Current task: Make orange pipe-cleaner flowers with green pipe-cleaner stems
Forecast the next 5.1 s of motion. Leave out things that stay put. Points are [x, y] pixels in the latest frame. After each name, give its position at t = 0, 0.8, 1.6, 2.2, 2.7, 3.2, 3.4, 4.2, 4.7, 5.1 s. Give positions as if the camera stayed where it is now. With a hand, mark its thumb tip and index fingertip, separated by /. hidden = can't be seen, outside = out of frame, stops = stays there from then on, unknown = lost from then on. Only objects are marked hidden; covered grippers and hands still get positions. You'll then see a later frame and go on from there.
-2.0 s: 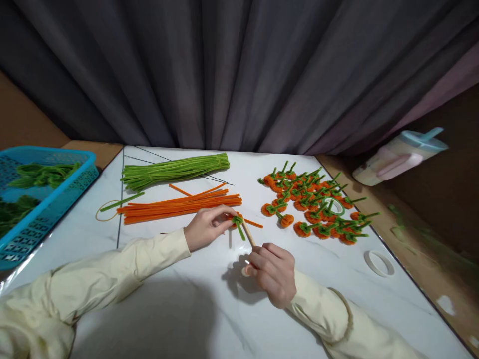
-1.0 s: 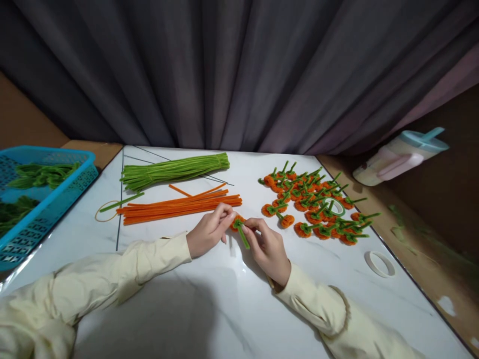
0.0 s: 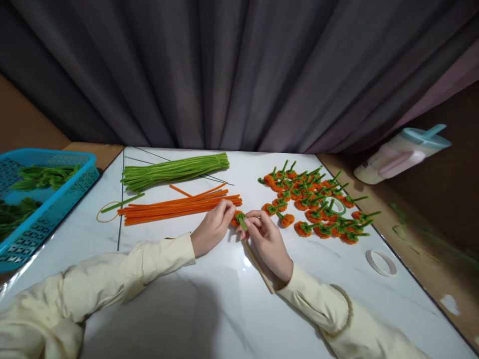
orange pipe-cleaner flower with green stem: [238, 219] [238, 224] [241, 226] [238, 226] [240, 228] [241, 227] [241, 224] [241, 228] stops
left hand: [234, 209]/[236, 214] [241, 217]/[238, 218] [242, 220]/[238, 217] [241, 220]/[236, 218] [240, 221]/[235, 220] [241, 221]/[237, 219] [241, 220]/[237, 218] [240, 221]/[236, 219] [239, 225]/[238, 224] [240, 225]/[239, 224]
right hand: [245, 220]/[245, 221] [251, 230]/[239, 226] [248, 232]/[240, 230] [253, 230]/[243, 225] [250, 227]/[244, 226] [254, 227]/[244, 224] [253, 225]/[246, 219] [257, 230]/[245, 225] [256, 235]/[242, 230] [255, 234]/[242, 230]

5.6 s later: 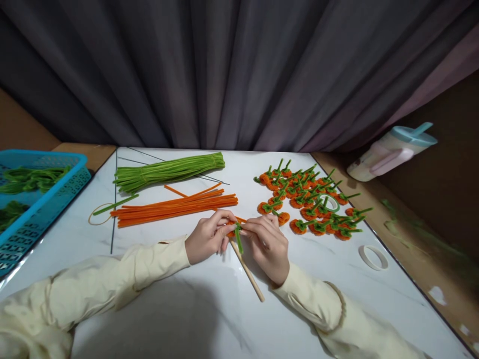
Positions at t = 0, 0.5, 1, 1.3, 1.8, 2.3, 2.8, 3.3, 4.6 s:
orange pipe-cleaner flower with green stem: [237, 230] [236, 227] [236, 224] [235, 226] [235, 231] [233, 225] [234, 230] [233, 228] [227, 236]
left hand: [234, 224]/[234, 223] [236, 220]/[233, 220] [234, 219]/[234, 217] [233, 221]/[235, 224] [235, 225]/[234, 231] [235, 219]/[231, 218] [234, 224]/[231, 222] [232, 219]/[230, 218] [222, 235]/[230, 231]
right hand: [245, 229]/[240, 231] [244, 225]/[239, 226] [245, 223]/[240, 223] [246, 225]/[237, 224] [246, 225]/[238, 229] [246, 226]/[238, 224] [247, 234]/[234, 230] [246, 230]/[237, 226] [232, 236]/[229, 235]

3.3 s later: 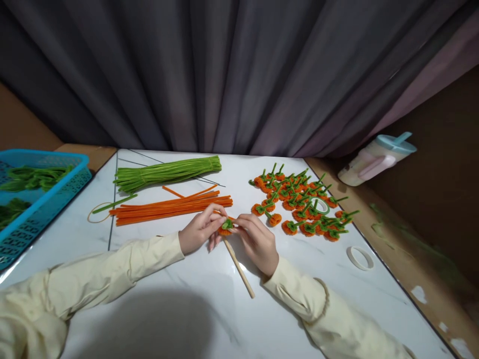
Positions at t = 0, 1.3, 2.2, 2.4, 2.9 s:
orange pipe-cleaner flower with green stem: [226, 226] [220, 234] [220, 236] [219, 235] [215, 243]
left hand: [225, 218]/[224, 217] [216, 233]/[223, 230] [215, 238]/[222, 232] [215, 238]/[220, 234] [207, 248]/[206, 240]
right hand: [238, 228]/[230, 224] [225, 234]/[223, 233] [224, 235]/[221, 234] [223, 236]/[223, 232] [236, 345]/[236, 302]

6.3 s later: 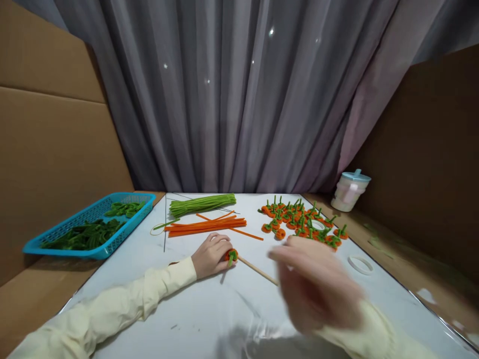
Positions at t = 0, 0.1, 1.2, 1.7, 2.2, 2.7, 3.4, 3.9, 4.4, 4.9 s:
orange pipe-cleaner flower with green stem: [231, 257] [229, 260] [222, 271] [222, 272] [224, 275] [225, 275] [225, 279] [227, 275] [225, 267] [222, 270]
left hand: [236, 260]/[235, 252] [232, 264]/[231, 254] [218, 270]/[220, 271] [217, 272]/[220, 269] [218, 279]/[220, 276] [219, 279]/[215, 281] [218, 285]/[216, 286] [221, 279]/[223, 274] [224, 272]/[230, 263] [224, 277]/[224, 265]

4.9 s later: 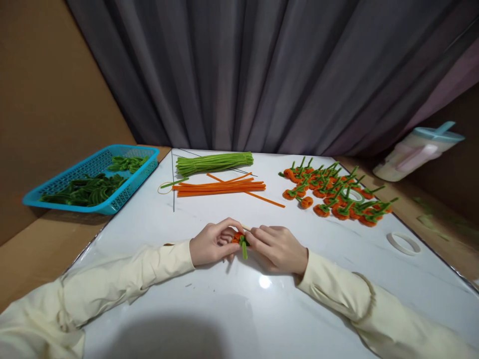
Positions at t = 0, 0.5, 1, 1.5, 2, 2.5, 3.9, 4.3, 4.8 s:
left hand: [243, 249]/[242, 235] [241, 240]/[240, 229] [232, 237]/[240, 232] [240, 249]/[245, 242] [237, 242]/[243, 242] [239, 240]/[243, 242] [236, 237]/[241, 235] [235, 245]/[241, 238] [238, 242]/[242, 234]
right hand: [250, 248]/[244, 238] [251, 246]/[246, 242] [243, 259]/[244, 245] [253, 247]/[241, 244] [252, 242]/[245, 240] [247, 248]/[245, 243] [248, 245]/[248, 242] stops

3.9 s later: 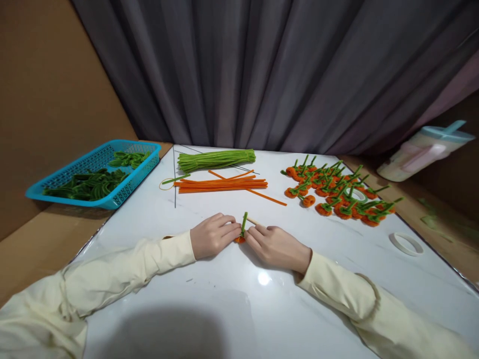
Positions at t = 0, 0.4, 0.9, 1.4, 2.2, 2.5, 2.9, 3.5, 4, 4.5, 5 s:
orange pipe-cleaner flower with green stem: [241, 234] [241, 234] [241, 233] [239, 232] [240, 228] [243, 223] [242, 224] [245, 233] stops
left hand: [237, 234]/[242, 232] [236, 242]/[242, 235] [239, 239]/[243, 231] [238, 238]/[242, 229] [239, 233]/[238, 223] [243, 230]/[241, 219] [243, 231]/[238, 221] [241, 235]/[249, 226] [239, 235]/[251, 229] [239, 237]/[248, 237] [239, 238]/[246, 235]
right hand: [248, 242]/[249, 240] [250, 240]/[249, 240] [249, 239]/[249, 240] [249, 237]/[247, 233] [249, 231]/[248, 233] [248, 229]/[250, 231] [249, 232]/[244, 227] [252, 237]/[246, 234] [249, 238]/[244, 232] [247, 238]/[245, 238] [249, 237]/[245, 237]

